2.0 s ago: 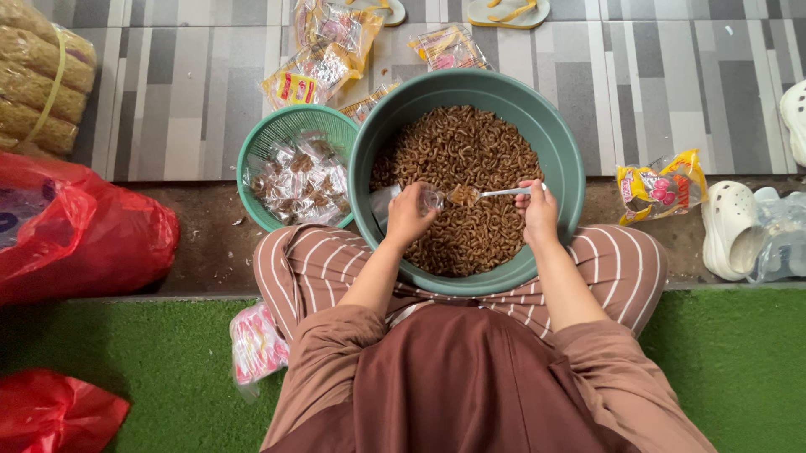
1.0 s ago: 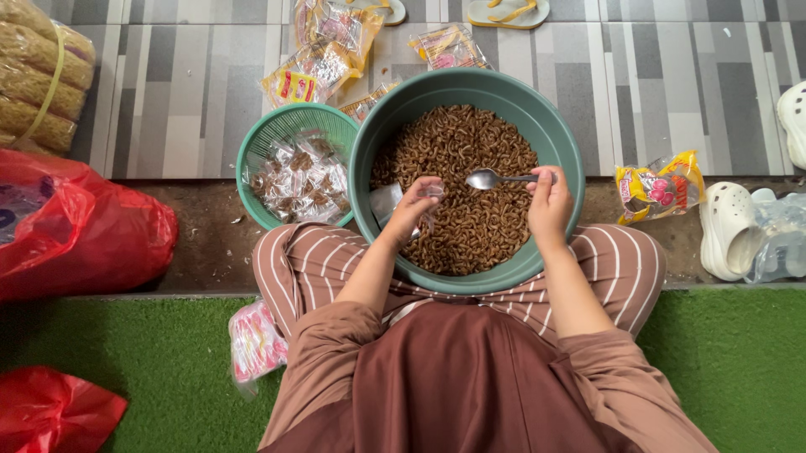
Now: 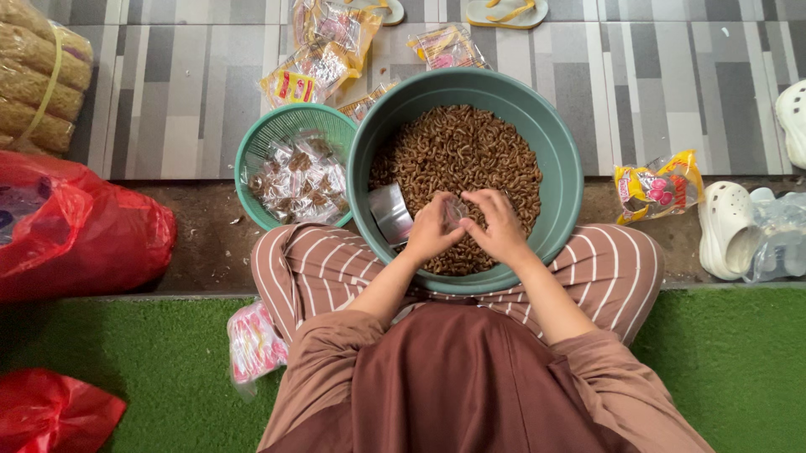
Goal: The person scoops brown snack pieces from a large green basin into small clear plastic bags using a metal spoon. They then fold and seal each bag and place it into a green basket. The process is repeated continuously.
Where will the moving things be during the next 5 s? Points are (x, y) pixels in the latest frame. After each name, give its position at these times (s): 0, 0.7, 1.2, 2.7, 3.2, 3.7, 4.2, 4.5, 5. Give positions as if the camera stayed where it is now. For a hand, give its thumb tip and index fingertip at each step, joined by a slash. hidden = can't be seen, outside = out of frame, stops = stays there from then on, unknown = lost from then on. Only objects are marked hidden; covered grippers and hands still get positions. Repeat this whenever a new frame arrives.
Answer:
small clear plastic bag: (452, 214) (467, 210) (463, 201) (436, 191) (434, 195) (453, 200) (456, 205) stops
left hand: (464, 228)/(451, 196) (461, 224)/(465, 221) (458, 215)/(462, 216) (442, 202)/(445, 200) (439, 199)/(441, 200) (439, 198)/(452, 198) (445, 205)/(449, 206) stops
right hand: (462, 221)/(465, 195) (482, 201)/(480, 202) (467, 216)/(466, 211) (542, 163)/(546, 153) (546, 192)/(541, 183) (473, 197)/(476, 182) (471, 204)/(470, 190) (471, 203)/(471, 191) (466, 208)/(467, 186)

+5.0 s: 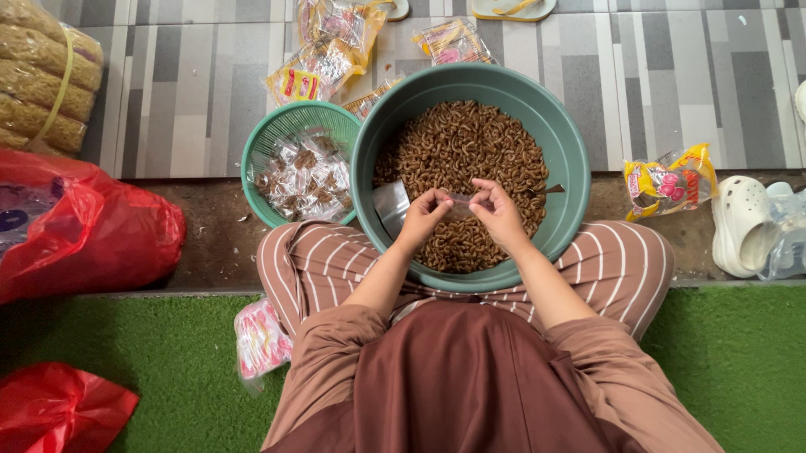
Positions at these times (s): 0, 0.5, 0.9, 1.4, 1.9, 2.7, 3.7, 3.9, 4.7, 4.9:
small clear plastic bag: (460, 205) (458, 214) (453, 207) (377, 157) hidden hidden hidden hidden hidden hidden
small clear plastic bag: hidden hidden hidden hidden hidden (437, 215) (461, 211) (463, 210) (459, 201) (475, 215)
left hand: (450, 202)/(450, 203) (456, 211)/(456, 211) (443, 196)/(445, 198) (357, 153)/(358, 152) (371, 160)/(371, 153) (430, 213)/(432, 206) (458, 214)/(458, 219) (460, 216)/(453, 218) (469, 230)/(466, 222) (471, 235)/(477, 204)
right hand: (471, 206)/(473, 184) (462, 215)/(466, 212) (468, 210)/(473, 208) (476, 206)/(479, 204) (470, 214)/(470, 206) (466, 221)/(467, 208) (462, 221)/(465, 223) (464, 215)/(466, 218) (473, 217)/(464, 203) (470, 224)/(468, 205)

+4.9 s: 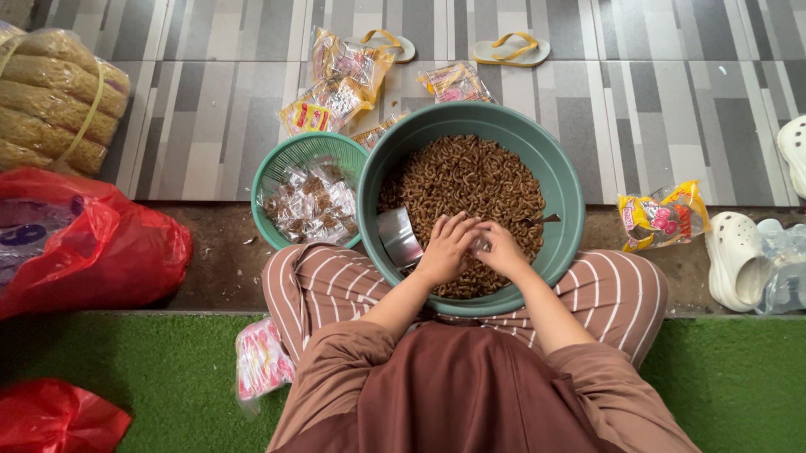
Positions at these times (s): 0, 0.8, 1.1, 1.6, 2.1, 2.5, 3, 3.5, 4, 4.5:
metal spoon: (540, 220) (538, 220) (534, 211) (512, 198) (503, 207) (506, 208) (496, 213) (504, 199) (537, 223) (541, 220)
small clear plastic bag: (477, 242) (450, 229) (451, 228) (447, 226) (446, 225) (447, 226) (459, 227) (448, 225) (436, 237) (446, 241)
left hand: (473, 260)/(480, 231) (463, 236)/(451, 222) (464, 235)/(452, 221) (461, 233)/(448, 220) (461, 231)/(448, 219) (463, 234)/(448, 218) (467, 244)/(452, 217) (461, 228)/(454, 210) (421, 214)/(455, 195) (454, 230)/(465, 206)
right hand: (472, 251)/(471, 232) (533, 214)/(549, 210) (539, 205)/(539, 205) (529, 193)/(521, 194) (530, 200)/(516, 201) (537, 202)/(523, 203) (521, 196)/(506, 204) (520, 198)/(516, 198) (550, 212)/(551, 213) (540, 221)/(551, 204)

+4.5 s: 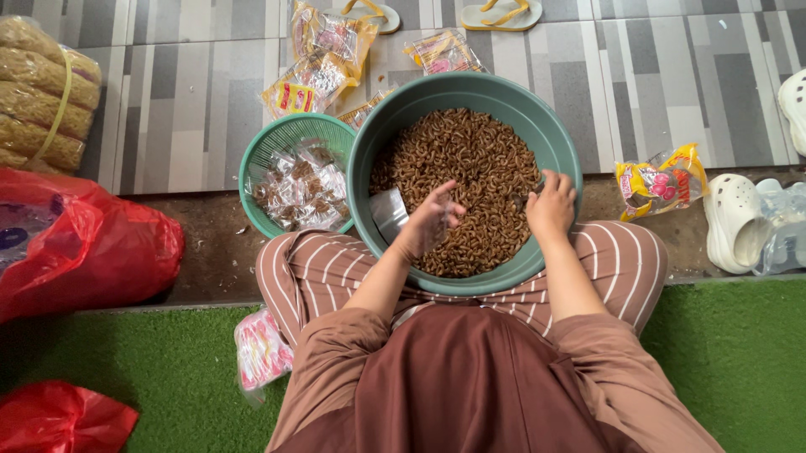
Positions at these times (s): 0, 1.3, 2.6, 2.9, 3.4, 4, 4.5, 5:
small clear plastic bag: (436, 221) (460, 217) (456, 217) (456, 213) (302, 146) hidden hidden hidden
small clear plastic bag: hidden hidden hidden hidden hidden hidden (411, 224) (453, 220)
left hand: (444, 209)/(454, 182) (450, 208)/(455, 209) (449, 207)/(450, 208) (442, 201)/(442, 203) (291, 141)/(293, 142) (419, 209)/(424, 207) (417, 210)/(410, 205) (448, 211)/(450, 202)
right hand: (533, 193)/(545, 175) (473, 211)/(471, 206) (467, 217)/(473, 215) (475, 215)/(480, 214) (474, 217)/(478, 213) (471, 225)/(471, 216) (467, 229)/(466, 220) (463, 222)/(463, 223)

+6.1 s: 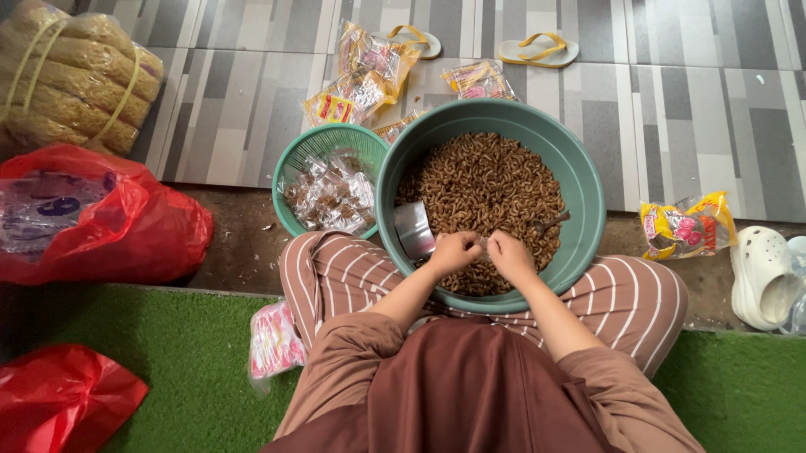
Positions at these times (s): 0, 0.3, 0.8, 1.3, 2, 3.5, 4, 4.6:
metal spoon: (549, 221) (549, 221) (549, 221) (549, 221) (545, 212) (521, 213) (532, 209) (505, 213)
small clear plastic bag: (484, 247) (474, 228) (489, 234) (482, 249) (452, 232) (460, 223) (465, 227) (471, 232)
left hand: (480, 249)/(475, 248) (476, 237)/(472, 237) (483, 262)/(497, 229) (483, 255)/(483, 239) (449, 210)/(451, 206) (473, 232)/(458, 209) (477, 238)/(465, 211) (480, 244)/(473, 217)
right hand: (490, 241)/(492, 244) (487, 246)/(481, 239) (489, 247)/(489, 230) (485, 246)/(484, 248) (554, 207)/(550, 210) (545, 207)/(534, 210) (560, 204)/(548, 206) (519, 207)/(514, 211)

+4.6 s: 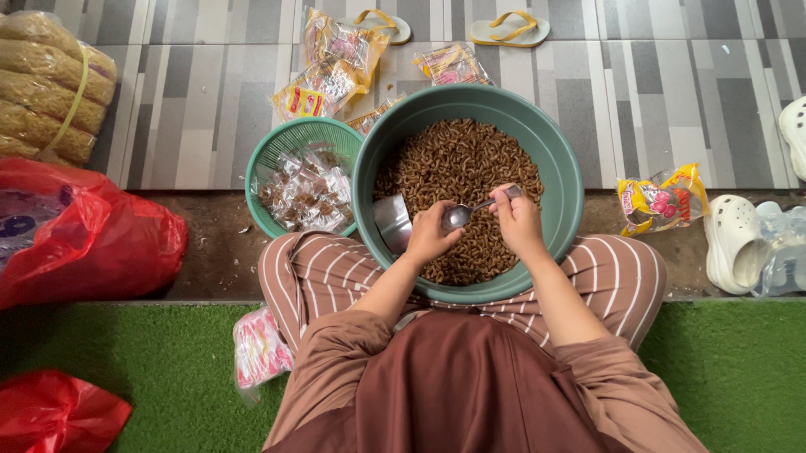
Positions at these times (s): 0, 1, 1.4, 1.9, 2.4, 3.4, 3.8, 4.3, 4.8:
small clear plastic bag: (451, 221) (444, 217) (454, 225) (471, 213) (464, 218) (459, 226) stops
left hand: (461, 233)/(452, 206) (462, 226)/(450, 198) (468, 236)/(460, 199) (468, 230)/(474, 226) (452, 215)/(458, 217) (459, 224)/(458, 223) (449, 213)/(448, 213) stops
right hand: (498, 194)/(493, 197) (521, 212)/(533, 192) (459, 232)/(460, 227) (485, 203)/(482, 203) (478, 215)/(475, 211) (464, 227)/(469, 223) (473, 222)/(476, 218) (476, 219)/(482, 219) (470, 221)/(474, 217)

